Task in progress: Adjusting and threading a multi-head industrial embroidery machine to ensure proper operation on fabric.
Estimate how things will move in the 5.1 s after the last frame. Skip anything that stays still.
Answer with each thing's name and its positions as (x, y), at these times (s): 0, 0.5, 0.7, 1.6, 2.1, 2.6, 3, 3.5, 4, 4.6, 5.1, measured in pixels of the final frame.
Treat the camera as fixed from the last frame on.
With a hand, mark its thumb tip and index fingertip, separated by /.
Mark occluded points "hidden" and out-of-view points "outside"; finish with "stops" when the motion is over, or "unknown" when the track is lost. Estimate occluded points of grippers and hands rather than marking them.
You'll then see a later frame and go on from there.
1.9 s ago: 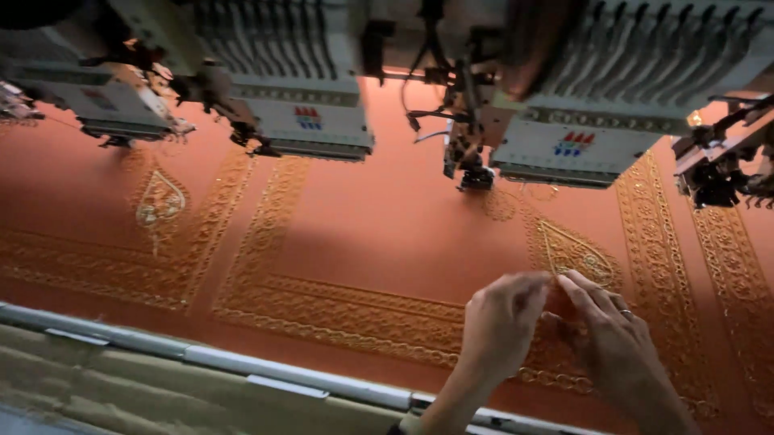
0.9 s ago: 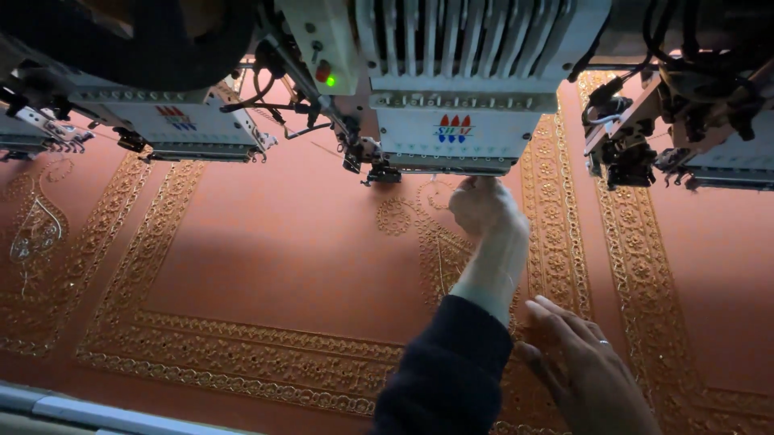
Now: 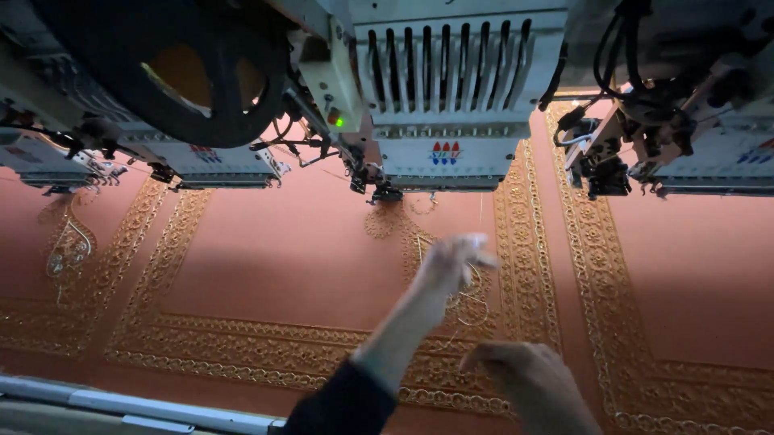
left hand: (469, 246)/(481, 247) (473, 174)/(466, 169) (496, 253)/(497, 229) outside/(753, 391) (631, 229)/(613, 220) (609, 234)/(624, 233) (630, 201)/(636, 206) outside outside outside outside
right hand: (480, 363)/(465, 365) (497, 335)/(464, 331) (537, 381)/(499, 365) outside outside outside/(765, 335) outside outside outside outside outside

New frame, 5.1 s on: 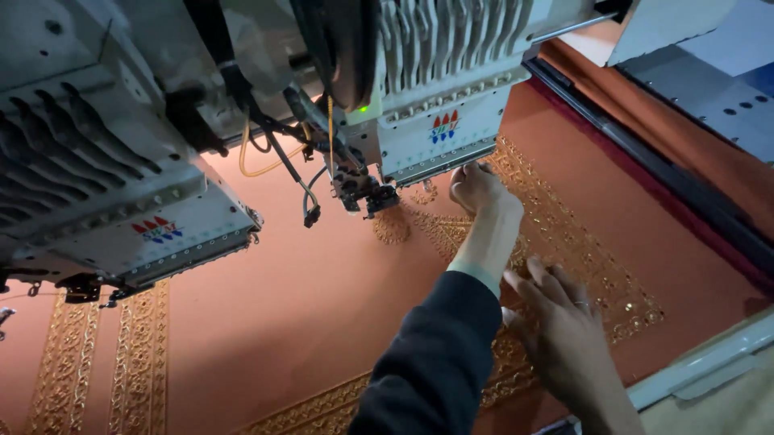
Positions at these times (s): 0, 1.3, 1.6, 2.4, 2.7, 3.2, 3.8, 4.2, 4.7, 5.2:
left hand: (472, 169)/(480, 170) (485, 162)/(484, 180) (475, 162)/(487, 152) outside outside unknown
right hand: (510, 313)/(511, 271) (525, 305)/(494, 289) (529, 294)/(502, 288) outside outside unknown

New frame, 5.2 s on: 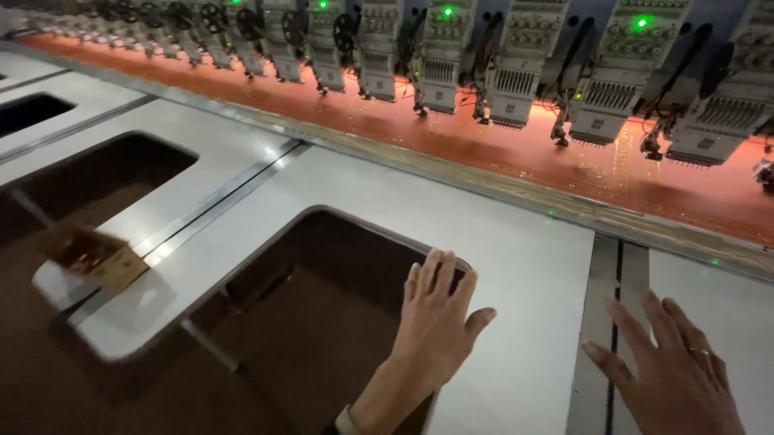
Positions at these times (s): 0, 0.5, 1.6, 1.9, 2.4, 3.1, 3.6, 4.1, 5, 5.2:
left hand: (491, 313)/(474, 283) (460, 267)/(452, 238) (423, 194)/(419, 178) (416, 186)/(412, 171) (407, 196)/(404, 182) (429, 193)/(421, 178) (433, 197)/(426, 182) (454, 207)/(449, 188) (460, 205)/(450, 189) (460, 201)/(451, 187)
right hand: (589, 343)/(613, 305) (566, 315)/(599, 274) (457, 199)/(474, 181) (452, 194)/(471, 176) (448, 203)/(458, 186) (454, 210)/(470, 193) (459, 212)/(478, 202) (509, 207)/(519, 194) (499, 210)/(505, 196) (499, 216)/(506, 201)

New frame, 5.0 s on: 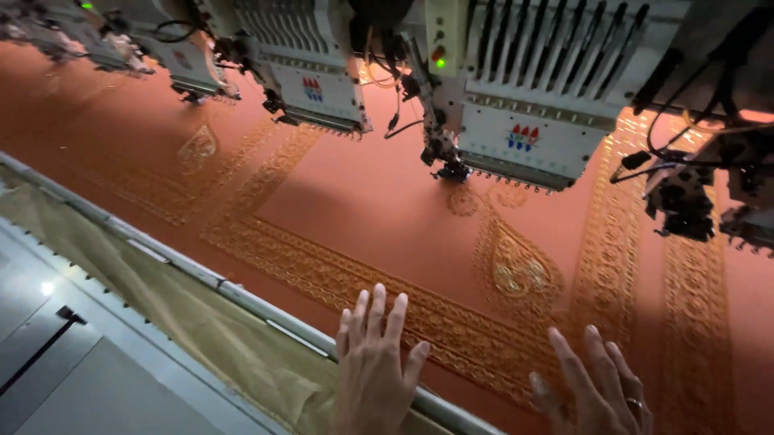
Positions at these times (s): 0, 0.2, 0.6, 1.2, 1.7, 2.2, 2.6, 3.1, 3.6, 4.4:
left hand: (426, 340)/(401, 291) (425, 340)/(403, 292) (431, 353)/(409, 302) (462, 383)/(443, 327) outside/(517, 378) outside/(543, 402) outside/(557, 411) outside/(586, 426) outside outside
right hand: (535, 371)/(554, 330) (535, 380)/(555, 331) (549, 405)/(581, 353) (581, 432)/(606, 391) outside outside outside outside outside outside

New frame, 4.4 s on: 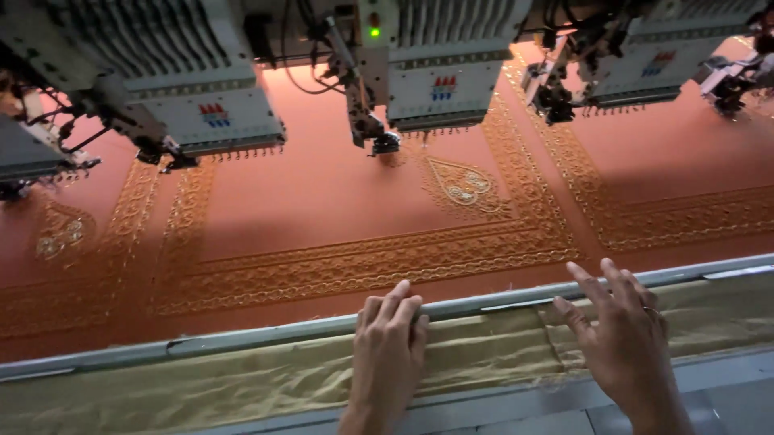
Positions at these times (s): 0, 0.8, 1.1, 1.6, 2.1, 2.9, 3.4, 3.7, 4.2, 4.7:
left hand: (426, 318)/(420, 298) (426, 339)/(430, 330) (402, 322)/(399, 304) (312, 323)/(307, 299) (305, 277)/(285, 251) (309, 270)/(290, 249) (293, 269)/(283, 255) (304, 283)/(280, 259) (297, 280)/(279, 260) (299, 282)/(285, 264)
right hand: (560, 307)/(573, 265) (529, 302)/(529, 256) (488, 300)/(476, 266) (420, 288)/(409, 246) (347, 278)/(338, 235) (342, 271)/(341, 238) unknown

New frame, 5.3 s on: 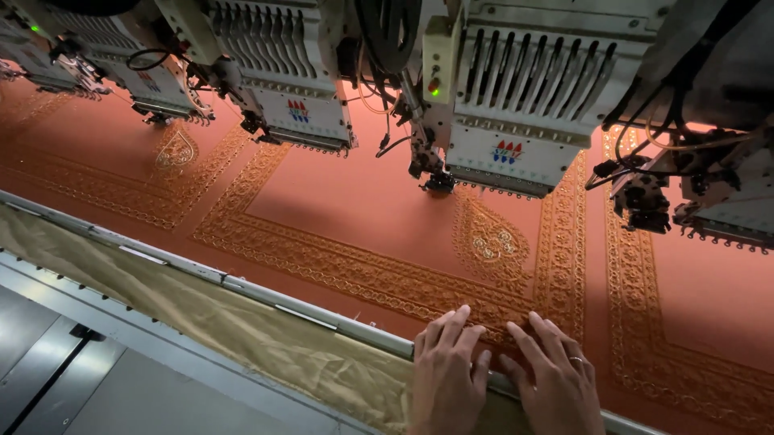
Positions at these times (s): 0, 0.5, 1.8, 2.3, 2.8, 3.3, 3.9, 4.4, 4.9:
left hand: (488, 355)/(482, 327) (483, 346)/(465, 307) (481, 351)/(466, 315) (483, 355)/(470, 319) (484, 357)/(473, 321) (479, 350)/(463, 313) (479, 352)/(465, 318) stops
right hand: (506, 363)/(513, 325) (514, 356)/(532, 319) (506, 364)/(521, 324) (507, 366)/(522, 326) (508, 366)/(521, 326) (515, 363)/(531, 323) (511, 364)/(525, 328) stops

